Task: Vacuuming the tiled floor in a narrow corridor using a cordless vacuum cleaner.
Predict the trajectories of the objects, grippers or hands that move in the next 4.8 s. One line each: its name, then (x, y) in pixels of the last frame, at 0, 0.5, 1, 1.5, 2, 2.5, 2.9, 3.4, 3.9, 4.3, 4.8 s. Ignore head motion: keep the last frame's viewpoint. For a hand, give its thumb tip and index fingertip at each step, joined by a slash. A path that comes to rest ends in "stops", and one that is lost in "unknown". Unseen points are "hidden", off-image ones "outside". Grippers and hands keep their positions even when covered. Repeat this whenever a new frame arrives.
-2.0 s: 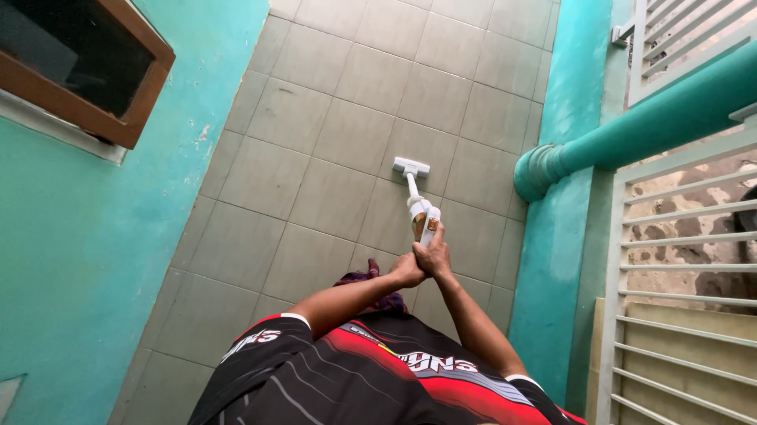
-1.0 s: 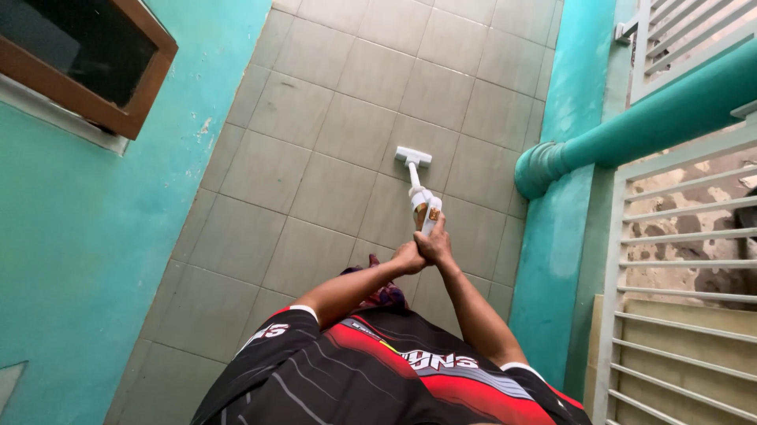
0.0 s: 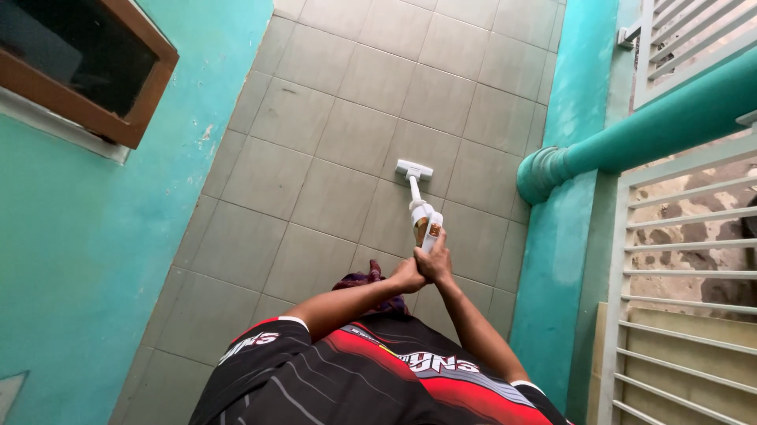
left hand: (438, 276)/(431, 262) (434, 273)/(422, 262) (435, 265)/(423, 256) (435, 272)/(421, 263) (431, 268)/(422, 262) (428, 269)/(417, 265) (427, 266)/(414, 263) (424, 273)/(415, 263) (425, 279)/(414, 271) (427, 268)/(417, 260) (428, 271)/(419, 263)
right hand: (417, 247)/(441, 223) (416, 245)/(441, 221) (417, 240)/(442, 217) (417, 242)/(440, 222) (410, 243)/(431, 240) (410, 245)/(428, 238) (407, 242)/(424, 234) (404, 246)/(422, 238) (407, 252)/(425, 246) (410, 240)/(428, 234) (410, 244)/(428, 237)

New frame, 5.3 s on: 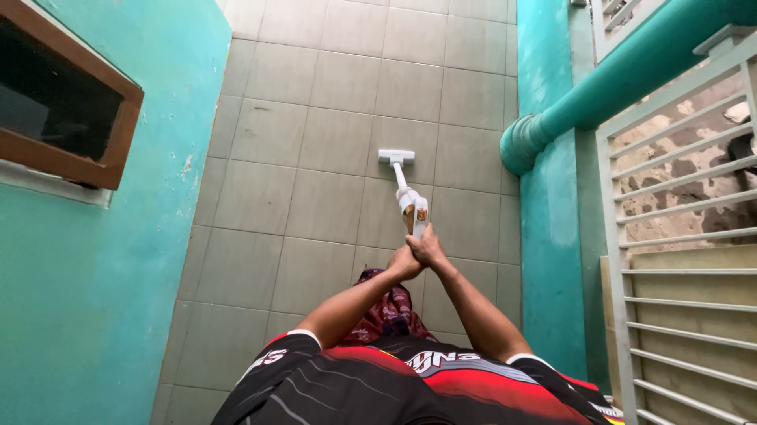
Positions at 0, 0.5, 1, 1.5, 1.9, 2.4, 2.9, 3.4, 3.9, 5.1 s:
white cordless stick vacuum: (407, 197) (408, 187) (408, 190) (407, 190) (410, 185) (408, 182) (411, 190) (408, 181) (404, 172) (406, 179)
left hand: (430, 259)/(419, 253) (431, 245)/(420, 240) (430, 249)/(419, 245) (435, 244)/(418, 234) (437, 235)/(422, 220) (437, 234)/(425, 229) (419, 263)/(420, 250) (425, 211)/(397, 180) (417, 202)/(396, 171) (420, 215)/(406, 180)
right hand: (407, 235)/(425, 226) (408, 223)/(425, 213) (409, 227)/(424, 217) (404, 217)/(424, 206) (415, 202)/(438, 179) (415, 208)/(433, 179) (410, 224)/(423, 218) (397, 222)/(402, 214) (395, 217)/(401, 209) (395, 227)/(414, 216)

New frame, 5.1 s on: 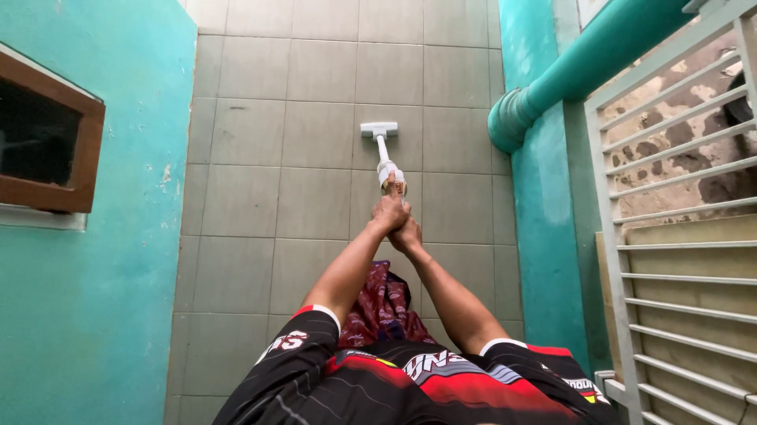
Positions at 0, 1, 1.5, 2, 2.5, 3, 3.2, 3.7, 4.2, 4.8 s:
white cordless stick vacuum: (388, 170) (390, 185) (389, 171) (390, 189) (389, 189) (392, 181) (395, 193) (389, 171) (391, 185) (392, 189)
left hand: (407, 205)/(388, 170) (408, 219)/(390, 183) (408, 200)/(388, 164) (411, 220)/(389, 189) (411, 219)/(389, 188) (414, 207)/(392, 178) (419, 223)/(397, 193) (407, 199)/(382, 169) (404, 213)/(400, 207) (416, 226)/(399, 206)
right hand: (382, 220)/(400, 206) (382, 236)/(394, 224) (380, 220)/(398, 208) (386, 235)/(407, 220) (386, 242)/(404, 224) (389, 230)/(407, 214) (393, 246)/(412, 230) (384, 218)/(400, 205) (395, 225)/(393, 216) (413, 231)/(398, 233)

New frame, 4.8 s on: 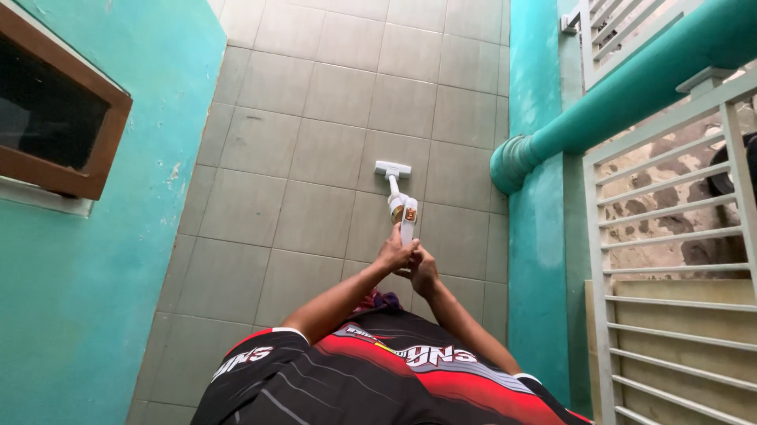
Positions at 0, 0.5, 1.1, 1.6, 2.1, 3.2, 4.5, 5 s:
left hand: (417, 240)/(402, 220) (413, 239)/(401, 212) (413, 254)/(396, 222) (420, 258)/(418, 247) (420, 258)/(418, 246) (417, 256)/(407, 241) (418, 257)/(410, 245) (416, 264)/(408, 249)
right hand: (413, 245)/(398, 245) (400, 225)/(399, 233) (402, 231)/(408, 220) (399, 236)/(421, 222) (401, 234)/(421, 229) (400, 230)/(419, 227) (397, 232)/(415, 228) (393, 236)/(412, 229)

